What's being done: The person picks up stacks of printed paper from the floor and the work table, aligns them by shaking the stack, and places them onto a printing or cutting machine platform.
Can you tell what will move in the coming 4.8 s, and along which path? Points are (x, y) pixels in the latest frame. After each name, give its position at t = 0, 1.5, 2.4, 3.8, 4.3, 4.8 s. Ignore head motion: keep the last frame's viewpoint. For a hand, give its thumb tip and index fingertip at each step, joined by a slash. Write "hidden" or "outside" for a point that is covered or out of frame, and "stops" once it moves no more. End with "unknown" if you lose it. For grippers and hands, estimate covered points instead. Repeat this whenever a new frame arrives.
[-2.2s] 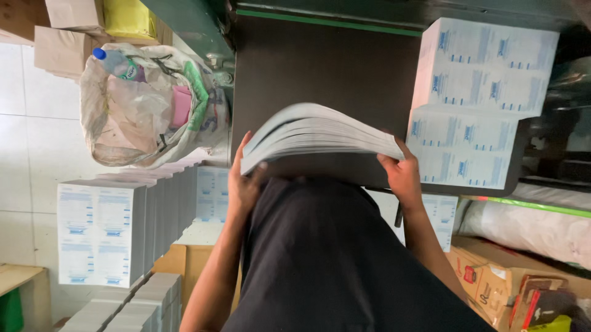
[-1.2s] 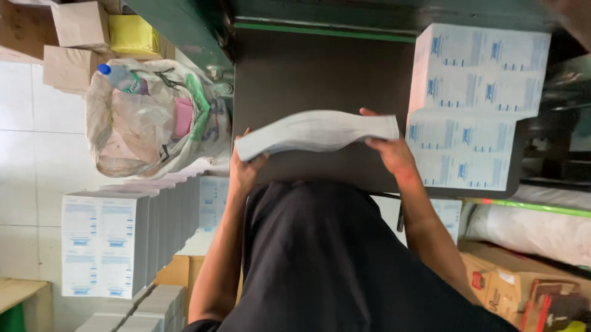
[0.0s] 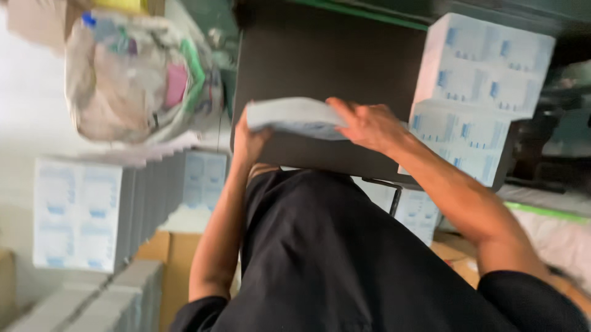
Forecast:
stack of blue-printed white sheets: (305, 118) (330, 113) (318, 139) (335, 115) (351, 166) (344, 150)
left hand: (275, 132)/(255, 103) (251, 211)/(256, 214) (292, 156)/(293, 168) (305, 139)/(299, 133) (314, 195)/(277, 149) (307, 186)/(288, 146)
right hand: (340, 136)/(330, 105) (350, 122)/(353, 108) (339, 146)/(346, 140) (364, 141)/(365, 143) (385, 182)/(420, 148) (381, 181)/(391, 154)

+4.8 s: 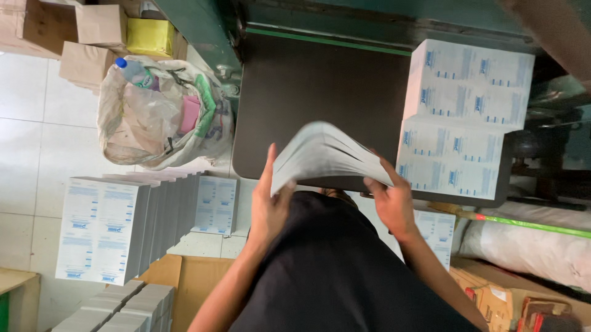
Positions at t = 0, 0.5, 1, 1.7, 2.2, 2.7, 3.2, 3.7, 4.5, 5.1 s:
stack of blue-printed white sheets: (325, 154) (328, 147) (324, 150) (331, 167) (319, 167) (332, 143) (318, 149) (324, 142) (359, 167) (446, 167)
left hand: (292, 186)/(273, 150) (295, 176)/(281, 151) (293, 175)/(279, 149) (287, 187)/(281, 159) (291, 180)/(285, 160) (266, 158)/(262, 139) (283, 158)/(278, 147) (276, 162)/(265, 133) (321, 172)/(318, 164) (418, 162)/(402, 165)
right hand: (363, 183)/(370, 158) (342, 164)/(349, 133) (341, 171)/(346, 137) (354, 182)/(359, 138) (322, 186)/(303, 143) (370, 137)/(399, 122) (352, 153)/(367, 138) (366, 159)/(373, 130) (418, 181)/(422, 170) (511, 175)/(513, 171)

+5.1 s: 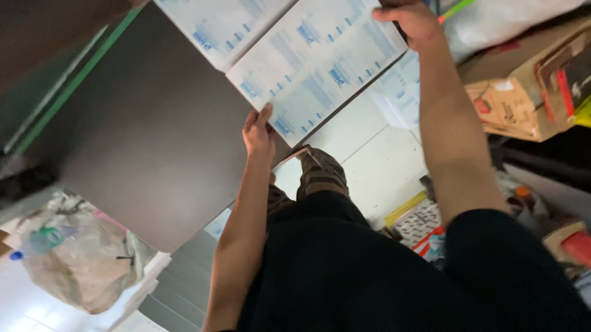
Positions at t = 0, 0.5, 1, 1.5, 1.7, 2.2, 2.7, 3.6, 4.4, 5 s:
stack of blue-printed white sheets: (404, 92) (404, 92) (404, 92) (404, 92) (404, 92) (404, 92) (404, 92) (411, 86) (393, 228) (234, 212)
left hand: (271, 108)/(260, 127) (253, 107)/(231, 127) (252, 106)/(252, 114) (233, 212)/(246, 202) (268, 241)/(277, 237) (344, 214)/(338, 212) (399, 193)/(393, 194) (407, 190)/(403, 192) (316, 236)/(316, 230) (204, 325)/(172, 288)
right hand: (370, 19)/(370, 9) (364, 11)/(363, 0) (368, 9)/(382, 24) (428, 123)/(438, 109) (392, 202)/(399, 209) (445, 174)/(443, 180) (427, 118)/(428, 120) (433, 102)/(428, 107) (443, 241)/(424, 218) (293, 195)/(288, 162)

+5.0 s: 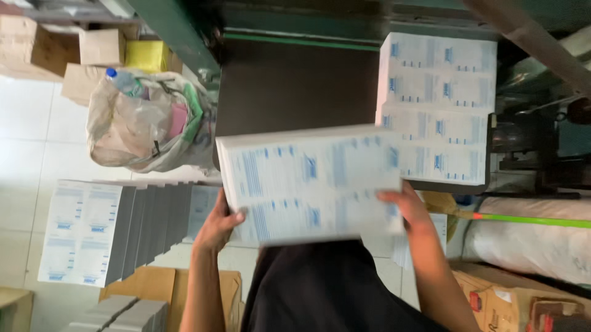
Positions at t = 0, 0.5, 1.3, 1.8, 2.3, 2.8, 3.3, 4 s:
stack of blue-printed white sheets: (312, 187) (281, 153) (274, 135) (282, 118) (284, 137) (283, 141) (271, 136) (279, 157)
left hand: (253, 222)/(241, 185) (239, 164)/(237, 156) (223, 162)/(204, 125) (230, 150)/(221, 125) (233, 162)/(210, 130) (229, 162)/(222, 131) (229, 127)/(230, 136) (246, 150)/(239, 144)
right hand: (376, 206)/(382, 189) (306, 150)/(324, 155) (314, 157)/(328, 131) (317, 142)/(331, 127) (325, 149)/(337, 111) (317, 149)/(322, 114) (302, 123)/(314, 120) (301, 143)/(315, 148)

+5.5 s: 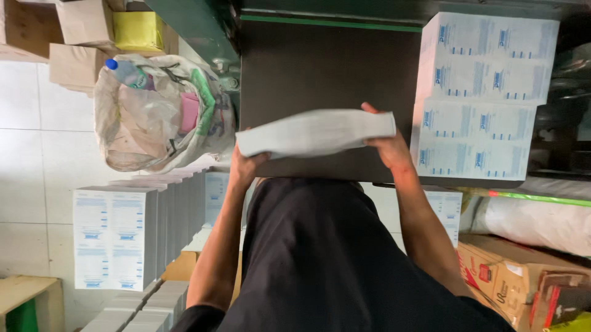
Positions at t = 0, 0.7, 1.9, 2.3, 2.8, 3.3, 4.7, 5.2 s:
stack of blue-printed white sheets: (316, 133) (313, 141) (299, 126) (303, 145) (303, 164) (309, 166) (318, 172) (311, 170)
left hand: (273, 163)/(249, 132) (260, 170)/(250, 137) (283, 130)/(279, 137) (286, 153)/(275, 144) (287, 164)/(271, 141) (298, 162)/(281, 144) (283, 200)/(249, 158) (284, 191)/(269, 150)
right hand: (352, 149)/(366, 118) (368, 157)/(370, 119) (311, 139)/(323, 142) (312, 146)/(324, 150) (321, 162)/(324, 150) (319, 162)/(328, 162) (347, 189)/(365, 152) (335, 186)/(345, 142)

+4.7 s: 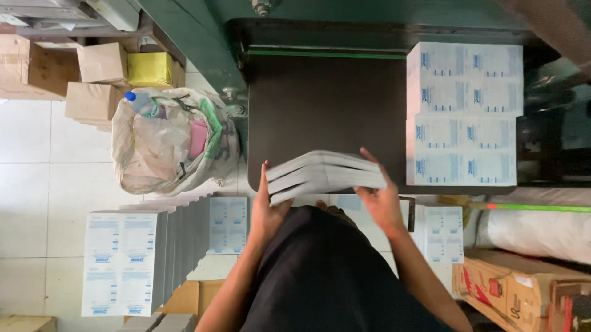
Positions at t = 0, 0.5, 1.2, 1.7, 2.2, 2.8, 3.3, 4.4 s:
stack of blue-printed white sheets: (325, 173) (318, 174) (315, 153) (314, 172) (313, 154) (315, 151) (314, 180) (318, 169)
left hand: (294, 201)/(262, 163) (294, 194)/(278, 158) (286, 183)/(267, 152) (281, 193)/(251, 149) (279, 187)/(268, 167) (281, 186)/(270, 163) (283, 200)/(253, 155) (276, 193)/(272, 170)
right hand: (353, 188)/(367, 153) (342, 187)/(348, 147) (329, 171)/(335, 152) (341, 191)/(368, 150) (354, 186)/(356, 178) (349, 179)/(353, 178) (335, 187)/(351, 147) (347, 190)/(350, 127)

